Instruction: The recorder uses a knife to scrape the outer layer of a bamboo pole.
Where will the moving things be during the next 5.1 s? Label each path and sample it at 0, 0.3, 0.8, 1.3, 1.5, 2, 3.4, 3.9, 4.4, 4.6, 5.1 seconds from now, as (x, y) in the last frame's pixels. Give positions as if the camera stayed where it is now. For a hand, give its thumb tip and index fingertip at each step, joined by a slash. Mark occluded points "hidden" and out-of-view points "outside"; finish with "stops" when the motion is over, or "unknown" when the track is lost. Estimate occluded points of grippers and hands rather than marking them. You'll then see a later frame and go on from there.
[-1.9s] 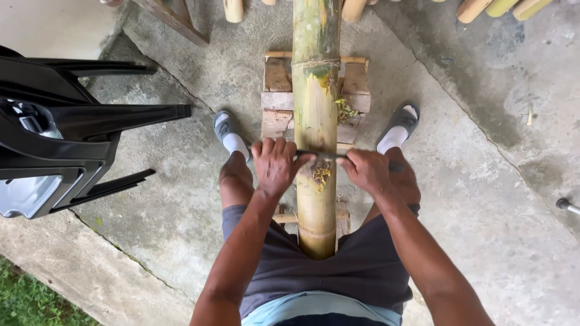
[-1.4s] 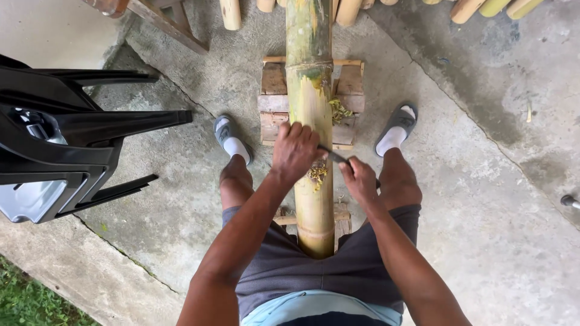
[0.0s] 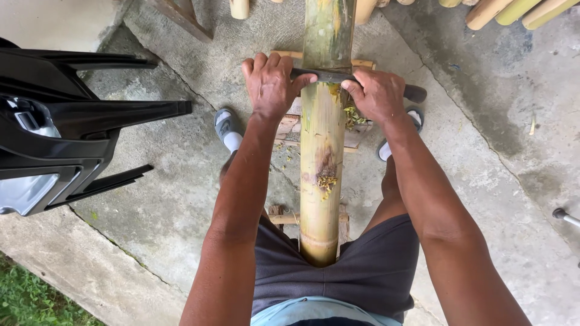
long machete knife: (330, 76) (333, 120) (331, 97) (331, 101) (332, 75) (334, 97) (332, 108) (331, 106) (332, 117) (334, 83) (336, 81)
left hand: (317, 78)/(289, 72) (322, 122)/(294, 121) (310, 98)/(288, 97) (283, 83)/(274, 95) (290, 61)/(275, 67) (291, 80)/(275, 92) (285, 92)/(275, 104) (282, 91)/(276, 99) (292, 103)/(277, 111) (304, 85)/(273, 83) (307, 88)/(277, 83)
right hand: (341, 82)/(358, 82) (344, 125)/(363, 133) (348, 103)/(360, 108) (375, 101)/(385, 100) (375, 88)/(390, 89) (368, 102)/(386, 99) (377, 99)/(385, 101) (373, 99)/(385, 101) (377, 120)/(377, 113) (378, 90)/(382, 83) (376, 91)/(387, 86)

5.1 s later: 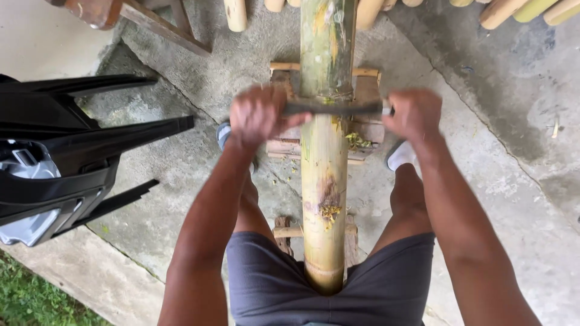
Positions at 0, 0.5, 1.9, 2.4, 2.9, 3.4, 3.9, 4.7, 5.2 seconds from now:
long machete knife: (339, 109) (338, 101) (341, 118) (339, 135) (339, 129) (344, 156) (346, 140) (346, 110) (349, 105)
left hand: (307, 122)/(275, 115) (310, 107)/(272, 105) (302, 125)/(278, 116) (304, 136)/(277, 127) (302, 131)/(276, 118) (312, 159)/(281, 153) (322, 146)/(286, 140) (320, 112)/(282, 109) (328, 112)/(290, 113)
right hand: (383, 115)/(394, 110) (386, 98)/(396, 99) (389, 114)/(405, 121) (385, 132)/(401, 136) (387, 128)/(401, 131) (385, 155)/(387, 151) (385, 141)/(390, 136) (390, 105)/(398, 108) (392, 105)/(395, 101)

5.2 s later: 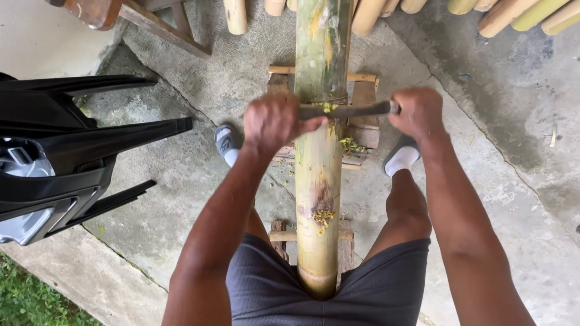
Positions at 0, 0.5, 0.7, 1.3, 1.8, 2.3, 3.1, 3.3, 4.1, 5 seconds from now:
long machete knife: (346, 111) (341, 167) (344, 130) (340, 113) (336, 121) (340, 119) (337, 191) (341, 158) (341, 130) (339, 114)
left hand: (324, 119)/(287, 119) (312, 173)/(281, 168) (311, 139)/(284, 131) (305, 122)/(281, 109) (299, 126)/(276, 112) (300, 124)/(276, 112) (303, 196)/(277, 186) (304, 165)/(279, 156) (311, 134)/(278, 129) (312, 120)/(276, 115)
right hand: (390, 111)/(393, 108) (391, 160)/(394, 158) (395, 126)/(404, 128) (394, 117)/(409, 116) (390, 128)/(402, 128) (390, 133)/(404, 132) (383, 190)/(390, 190) (390, 163)/(395, 157) (390, 133)/(395, 132) (388, 116)/(396, 115)

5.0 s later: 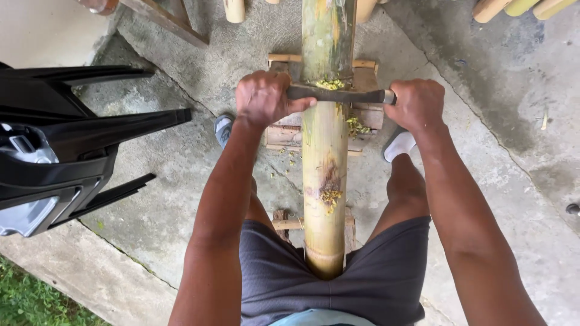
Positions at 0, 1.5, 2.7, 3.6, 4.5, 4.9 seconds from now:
long machete knife: (341, 96) (335, 151) (338, 86) (331, 9) (317, 10) (322, 21)
left hand: (316, 100)/(280, 98) (306, 160)/(278, 155) (308, 92)/(275, 87) outside/(268, 6) outside/(268, 15) outside/(274, 9)
right hand: (388, 99)/(395, 97) (376, 144)/(384, 145) (386, 78)/(388, 75) (363, 22)/(392, 34) (354, 26)/(387, 39) (353, 41)/(381, 59)

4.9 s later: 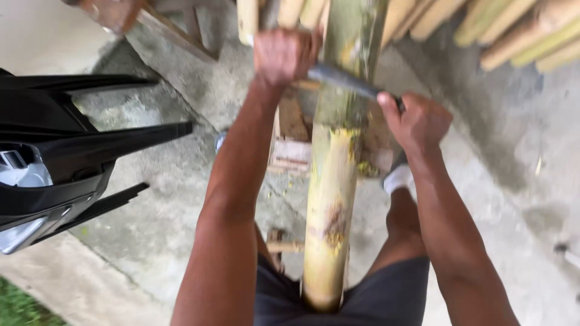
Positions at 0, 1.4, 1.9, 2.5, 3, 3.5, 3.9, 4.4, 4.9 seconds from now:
long machete knife: (349, 81) (408, 113) (386, 115) (395, 111) (363, 118) (408, 110) (431, 109) (358, 117) (376, 119)
left hand: (320, 39)/(303, 66) (375, 277)/(357, 267) stops
right hand: (377, 101)/(403, 120) (377, 174)/(382, 177) (378, 175)/(384, 180) (392, 177)/(398, 178) (384, 175)/(391, 178) (392, 170)/(397, 175) (394, 162)/(397, 165) (379, 174)/(389, 176) (374, 175)/(380, 179)

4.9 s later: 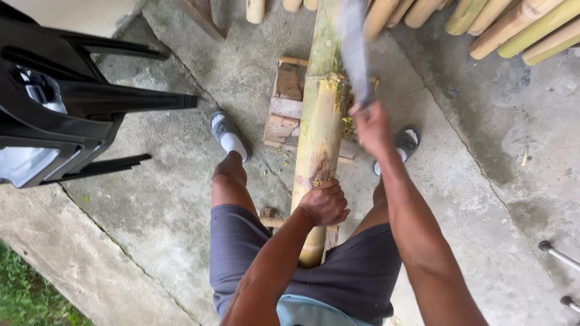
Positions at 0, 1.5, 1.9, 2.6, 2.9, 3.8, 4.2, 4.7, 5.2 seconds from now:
long machete knife: (356, 54) (394, 41) (333, 51) (326, 62) (326, 55) (336, 58) (330, 60) (371, 51) (352, 51)
right hand: (354, 109)/(360, 116) (364, 93)/(368, 102) (356, 105)/(365, 111) (354, 118)/(367, 123) (351, 114)/(362, 120) (353, 114)/(361, 122) (351, 118)/(365, 123) (354, 112)/(364, 117) (354, 109)/(366, 117)

